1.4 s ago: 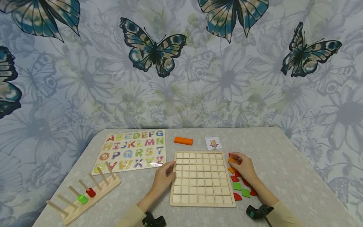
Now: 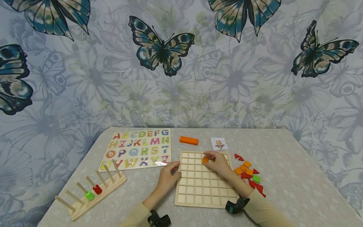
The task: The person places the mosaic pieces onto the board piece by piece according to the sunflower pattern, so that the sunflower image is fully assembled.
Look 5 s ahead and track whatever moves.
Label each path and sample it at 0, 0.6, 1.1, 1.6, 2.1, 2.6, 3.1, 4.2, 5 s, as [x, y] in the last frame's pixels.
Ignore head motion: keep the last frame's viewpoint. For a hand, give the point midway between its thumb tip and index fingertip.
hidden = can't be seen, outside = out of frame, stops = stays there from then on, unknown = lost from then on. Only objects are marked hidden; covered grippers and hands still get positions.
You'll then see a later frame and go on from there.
red triangle mosaic piece: [237, 156] [237, 156] [237, 156] [237, 156] [237, 156] [237, 155] [222, 157] [212, 161] [212, 162]
right hand: [199, 158] [200, 157] [214, 149] [232, 149] [230, 152] [229, 152] [215, 154] [205, 159] [215, 156]

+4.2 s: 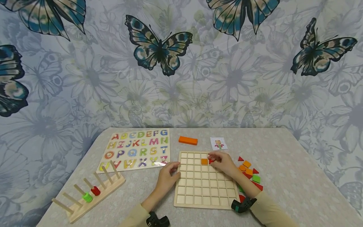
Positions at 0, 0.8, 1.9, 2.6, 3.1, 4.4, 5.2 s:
red triangle mosaic piece: [240, 159] [240, 159] [240, 159] [237, 158] [221, 155] [197, 161] [198, 162]
right hand: [204, 159] [214, 156] [231, 154] [231, 155] [215, 153] [191, 158] [200, 155]

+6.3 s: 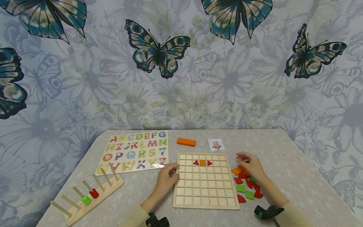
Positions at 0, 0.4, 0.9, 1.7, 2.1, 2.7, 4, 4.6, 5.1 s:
orange square mosaic piece: [245, 165] [245, 165] [246, 163] [232, 162] [217, 164] [211, 169] stops
right hand: [232, 157] [238, 161] [240, 161] [226, 159] [211, 163] [205, 166] [229, 163] [234, 162] [234, 162]

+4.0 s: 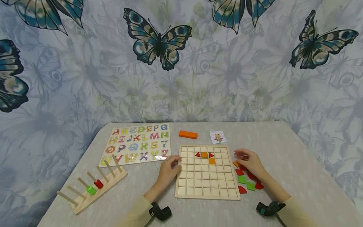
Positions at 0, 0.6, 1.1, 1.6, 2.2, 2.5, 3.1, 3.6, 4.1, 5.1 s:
orange round mosaic piece: [242, 161] [242, 161] [242, 158] [242, 158] [241, 157] [234, 157] [212, 157] [205, 159] stops
right hand: [230, 156] [235, 156] [235, 155] [236, 156] [235, 155] [228, 155] [206, 155] [199, 157] [199, 158] [209, 154]

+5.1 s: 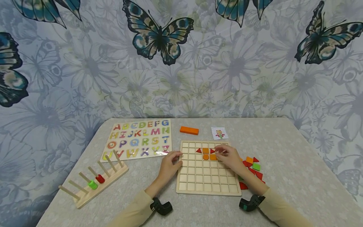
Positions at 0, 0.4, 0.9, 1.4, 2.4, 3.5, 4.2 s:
orange square mosaic piece: hidden hidden [239, 160] [237, 157] [203, 155] [198, 157] [199, 157]
right hand: [210, 151] [226, 154] [230, 157] [230, 154] [195, 151] [193, 152] [209, 152]

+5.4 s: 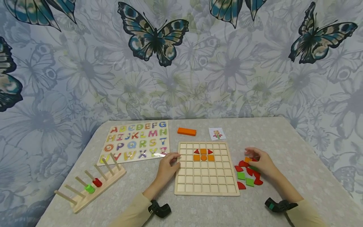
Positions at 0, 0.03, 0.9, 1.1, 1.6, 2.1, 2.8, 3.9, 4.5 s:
orange square mosaic piece: [248, 160] [248, 160] [249, 158] [248, 156] [226, 158] [205, 162] [204, 164] stops
right hand: [241, 155] [241, 155] [242, 154] [241, 153] [219, 155] [199, 160] [198, 162] [219, 156] [235, 160]

